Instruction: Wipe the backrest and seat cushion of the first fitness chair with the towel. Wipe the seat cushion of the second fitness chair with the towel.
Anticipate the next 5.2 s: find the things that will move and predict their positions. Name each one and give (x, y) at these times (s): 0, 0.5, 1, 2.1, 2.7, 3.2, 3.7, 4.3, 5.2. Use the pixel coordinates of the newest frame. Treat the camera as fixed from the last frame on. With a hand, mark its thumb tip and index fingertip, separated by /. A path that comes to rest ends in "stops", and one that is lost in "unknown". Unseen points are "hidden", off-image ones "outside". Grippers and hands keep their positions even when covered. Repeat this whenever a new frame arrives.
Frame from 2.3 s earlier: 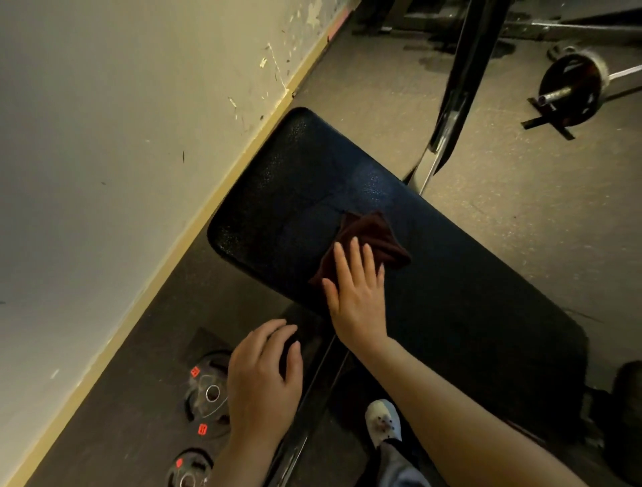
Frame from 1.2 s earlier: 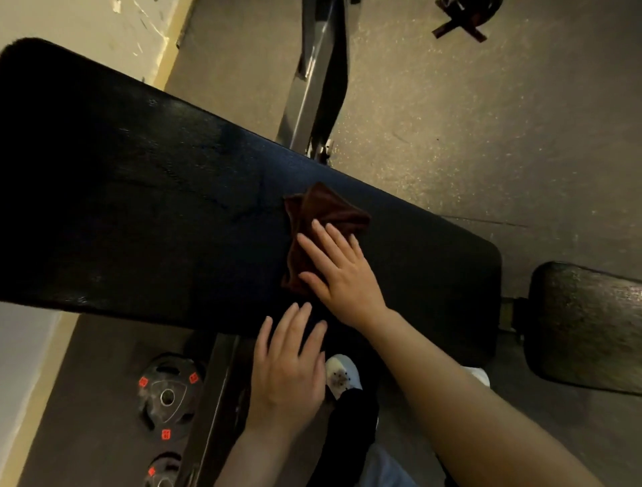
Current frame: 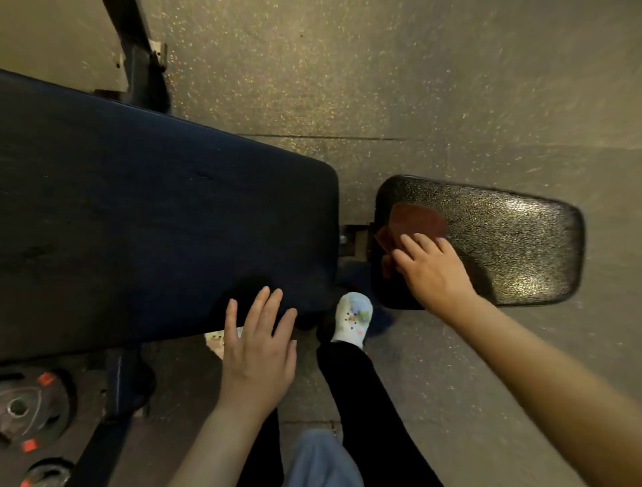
brown towel: (409, 231) (439, 189) (546, 192) outside outside outside outside outside outside
left hand: (284, 351)/(284, 314) (282, 376)/(279, 331) (355, 347)/(347, 326) outside outside outside unknown
right hand: (407, 277)/(405, 258) (434, 228)/(431, 204) (533, 237)/(527, 214) outside outside outside outside outside outside

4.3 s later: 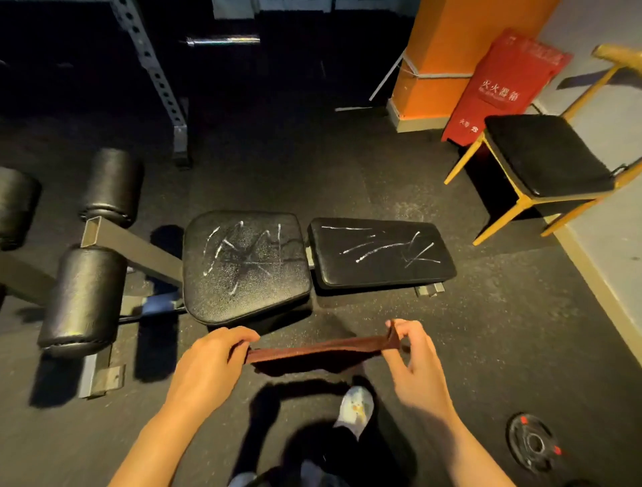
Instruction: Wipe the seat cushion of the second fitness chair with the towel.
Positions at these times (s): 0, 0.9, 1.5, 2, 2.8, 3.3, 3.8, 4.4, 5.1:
brown towel: (321, 354) (398, 207) (436, 211) (419, 256) (353, 279) (355, 274) (352, 273) (356, 275) (349, 278)
left hand: (243, 343)/(258, 335) (353, 195)/(352, 185) (411, 241)/(392, 213) (396, 277)/(393, 247) (321, 276)/(322, 269) (304, 274)/(297, 271) stops
right hand: (384, 346)/(382, 343) (445, 233)/(428, 206) (469, 209)/(450, 184) (449, 243)/(445, 243) (370, 272)/(366, 263) (340, 290)/(325, 283) (325, 290)/(315, 277) (335, 285)/(322, 278) (340, 290)/(328, 274)

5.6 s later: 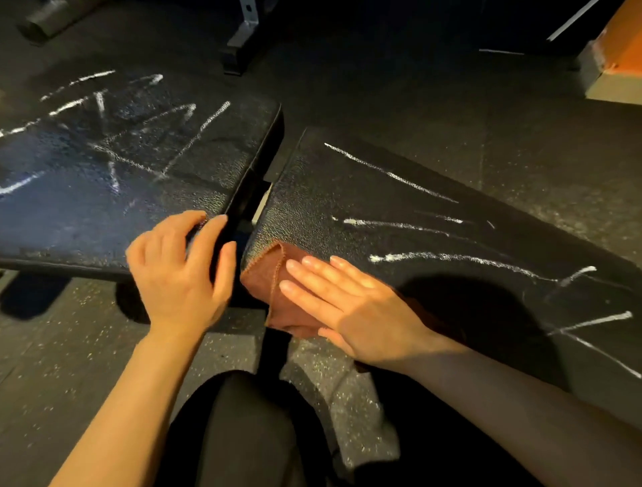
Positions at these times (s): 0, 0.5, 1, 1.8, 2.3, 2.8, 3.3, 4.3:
brown towel: (316, 298) (430, 347) (407, 335) (433, 348) (513, 378) (452, 366) (458, 369) (528, 385)
left hand: (220, 231)/(213, 212) (350, 260)/(339, 235) (352, 258)/(342, 240) (398, 289)/(388, 268) (400, 291)/(389, 273) (405, 292)/(397, 269) (444, 354)/(431, 305) (447, 325)/(438, 294)
right hand: (323, 326)/(289, 269) (445, 375)/(426, 328) (382, 345)/(361, 305) (417, 355)/(401, 307) (523, 394)/(510, 346) (475, 384)/(480, 349) (493, 379)/(497, 350) (548, 400)/(552, 367)

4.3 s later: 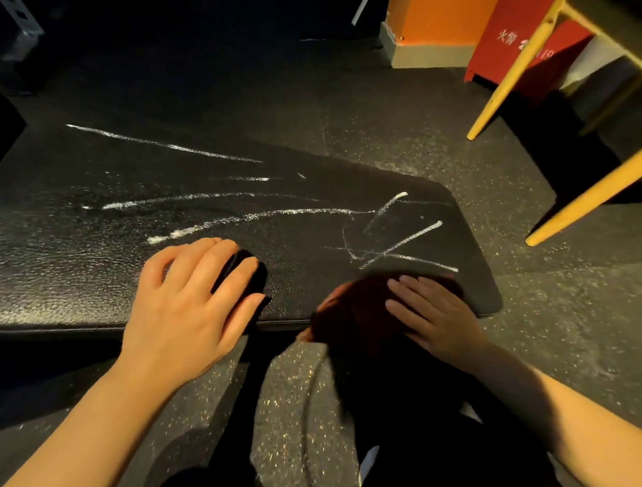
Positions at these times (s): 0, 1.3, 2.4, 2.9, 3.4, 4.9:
brown towel: (373, 313) (409, 304) (456, 305) (461, 307) (321, 307) outside
left hand: (253, 281)/(241, 253) (263, 274)/(252, 245) (295, 282)/(288, 250) (301, 287)/(295, 261) (179, 296)/(183, 279) outside
right hand: (395, 319)/(383, 287) (364, 328)/(370, 288) (456, 305)/(452, 284) (431, 332)/(436, 292) (247, 322)/(237, 294) outside

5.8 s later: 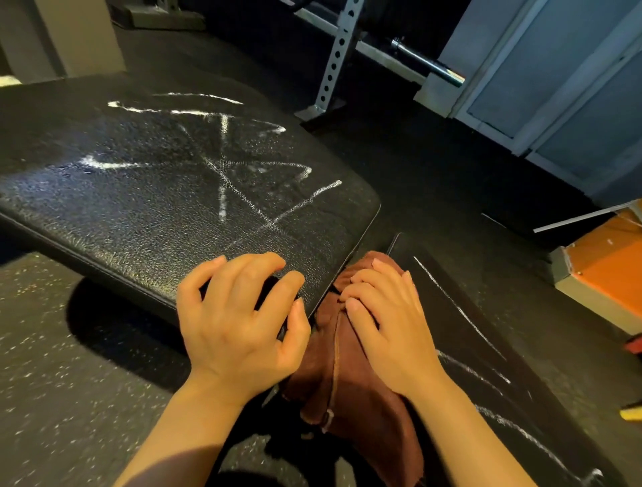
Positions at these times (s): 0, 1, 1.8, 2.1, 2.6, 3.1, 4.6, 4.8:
brown towel: (351, 367) (368, 310) (371, 316) (374, 286) (375, 301) (384, 356) (415, 388) (402, 372)
left hand: (289, 281)/(292, 271) (294, 284)/(297, 276) (304, 280)/(294, 269) (299, 284)/(291, 278) (301, 271)/(290, 267) (310, 273)/(306, 265) (340, 305)/(329, 296) (343, 283)/(328, 277)
right hand: (351, 296)/(339, 306) (359, 265)/(356, 258) (334, 298)/(345, 274) (363, 244)/(364, 242) (328, 299)/(338, 277) (368, 405)/(348, 336) (359, 381)/(368, 317) (391, 340)/(403, 292)

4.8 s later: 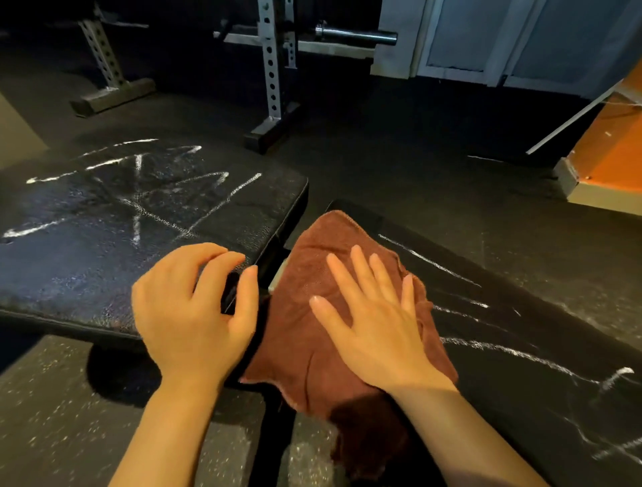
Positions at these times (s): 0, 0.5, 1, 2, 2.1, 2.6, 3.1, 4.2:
brown towel: (343, 326) (365, 283) (407, 359) (432, 373) (445, 365) (427, 313) (460, 358) (490, 355)
left hand: (240, 261)/(232, 261) (243, 261)/(236, 265) (313, 299)/(303, 283) (352, 323)/(338, 295) (391, 354)/(375, 322) (401, 341)/(382, 316) (396, 345)/(380, 326) (370, 324)/(362, 310)
right hand: (317, 300)/(330, 253) (350, 254)/(361, 223) (367, 372)/(368, 308) (388, 402)/(391, 330) (389, 396)/(394, 327) (403, 270)/(412, 236) (438, 348)/(448, 301) (454, 342)/(448, 293)

